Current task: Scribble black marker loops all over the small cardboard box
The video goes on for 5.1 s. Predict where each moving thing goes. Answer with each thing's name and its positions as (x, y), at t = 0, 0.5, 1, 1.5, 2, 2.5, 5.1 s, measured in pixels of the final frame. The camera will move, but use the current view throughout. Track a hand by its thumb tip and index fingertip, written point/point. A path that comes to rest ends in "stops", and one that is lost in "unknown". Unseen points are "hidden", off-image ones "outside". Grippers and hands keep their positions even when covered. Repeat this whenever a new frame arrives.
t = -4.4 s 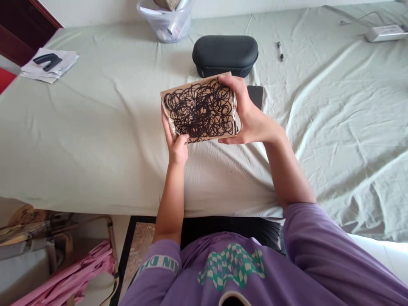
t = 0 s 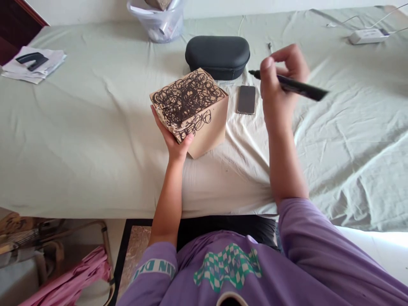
smartphone in clear case: (246, 99) (246, 99) (246, 99) (246, 99) (246, 99) (247, 97) (173, 170)
black marker: (290, 85) (231, 109) (233, 105) (232, 109) (227, 101) (229, 110) (229, 110)
left hand: (194, 141)/(154, 107) (183, 142)/(159, 106) (176, 140)/(141, 109) (181, 140)/(147, 106) (184, 139)/(154, 106) (184, 141)/(153, 105) unknown
right hand: (259, 62)/(259, 79) (226, 110)/(223, 104) (232, 108)/(231, 101) (232, 111)/(228, 110) (223, 105)/(220, 108) (237, 112)/(256, 97) (195, 115)/(156, 133)

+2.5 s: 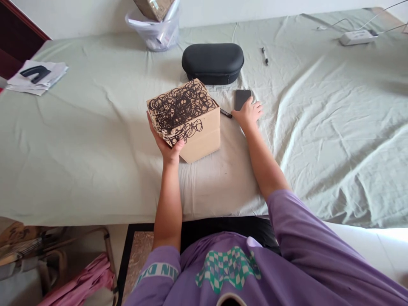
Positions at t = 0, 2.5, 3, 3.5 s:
smartphone in clear case: (243, 100) (170, 175) (257, 108) (256, 100)
right hand: (235, 115)/(252, 100) (192, 121)/(155, 140) (262, 101)/(264, 106) (254, 110)/(266, 94)

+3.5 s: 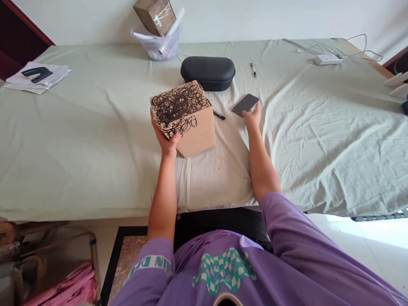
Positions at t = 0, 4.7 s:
small cardboard box with black scribbles: (184, 117) (197, 115)
left hand: (178, 139)/(154, 109) (192, 171)/(165, 84)
right hand: (244, 114)/(255, 101) (211, 135)/(193, 69)

